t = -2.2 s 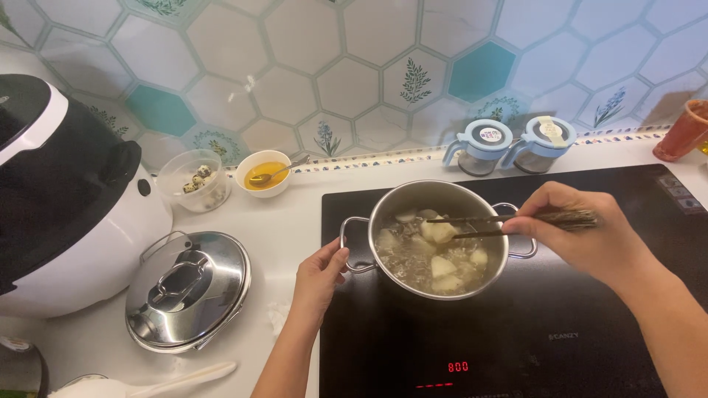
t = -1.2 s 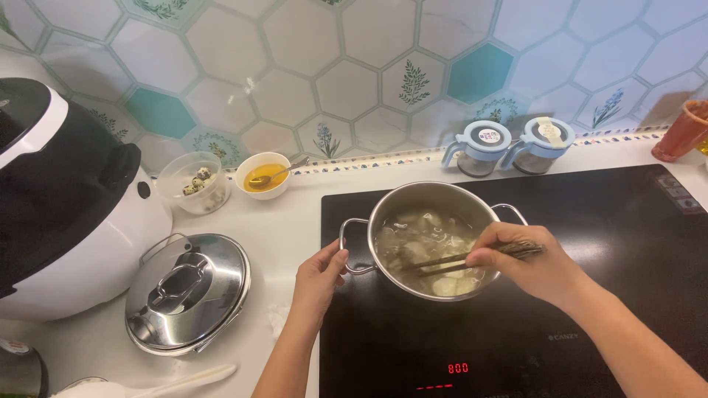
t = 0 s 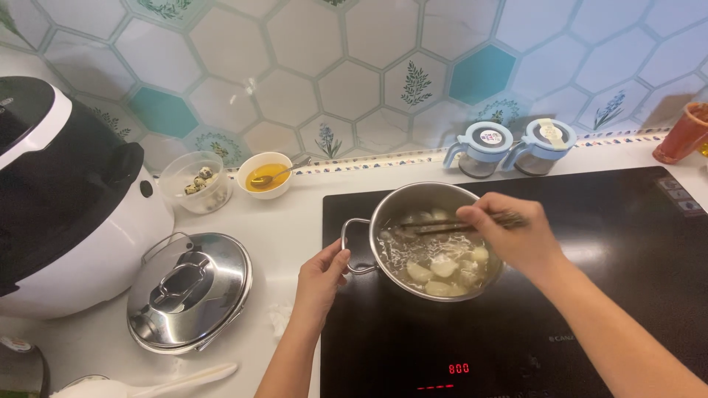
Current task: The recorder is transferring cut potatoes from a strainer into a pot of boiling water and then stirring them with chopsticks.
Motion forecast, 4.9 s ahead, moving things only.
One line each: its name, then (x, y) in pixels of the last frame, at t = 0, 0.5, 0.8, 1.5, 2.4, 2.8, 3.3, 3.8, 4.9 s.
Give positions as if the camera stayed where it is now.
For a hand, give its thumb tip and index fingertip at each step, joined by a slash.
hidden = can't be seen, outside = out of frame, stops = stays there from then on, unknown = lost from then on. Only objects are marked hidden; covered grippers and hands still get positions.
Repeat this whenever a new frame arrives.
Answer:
pair of dark wooden chopsticks: (465, 224) (486, 244) (479, 251) (516, 209) (505, 217) (507, 219) (522, 196) (522, 210) (507, 222)
right hand: (459, 208)/(464, 223) (492, 205)/(493, 236) (474, 224)/(478, 246) (518, 190)/(521, 201) (511, 201)/(512, 206) (495, 201)/(501, 214) (525, 170)/(526, 186) (530, 181)/(532, 197) (510, 207)/(507, 210)

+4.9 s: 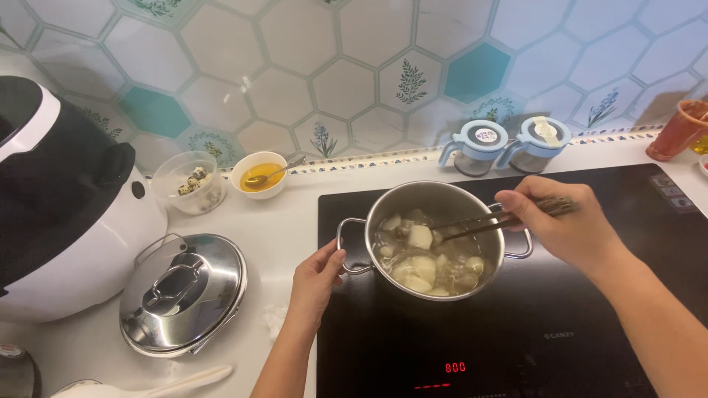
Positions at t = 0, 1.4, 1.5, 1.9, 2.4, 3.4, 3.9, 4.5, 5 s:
pair of dark wooden chopsticks: (503, 218) (537, 217) (537, 217) (541, 223) (537, 221) (505, 219) (474, 252) (505, 209) (508, 224)
left hand: (343, 253)/(343, 242) (446, 351)/(435, 354) (466, 367)/(451, 366) (474, 391)/(452, 380) (459, 372)/(432, 368) (344, 238)/(348, 234) stops
right hand: (506, 202)/(503, 206) (559, 185)/(547, 209) (559, 186)/(546, 209) (560, 190)/(547, 216) (558, 189)/(545, 214) (514, 200)/(510, 202) (466, 260)/(467, 254) (493, 205)/(496, 206) (521, 201)/(513, 207)

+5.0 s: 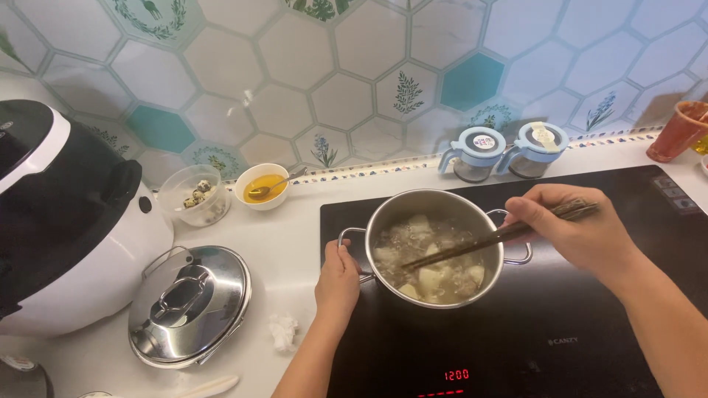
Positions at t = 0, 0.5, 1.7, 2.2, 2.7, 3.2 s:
pair of dark wooden chopsticks: (500, 235) (491, 250) (466, 261) (517, 210) (506, 229) (521, 219)
right hand: (512, 213)/(505, 219) (497, 239)/(489, 237) (471, 266)/(469, 259) (517, 192)/(520, 199) (518, 197)/(515, 218) (536, 185)/(532, 208)

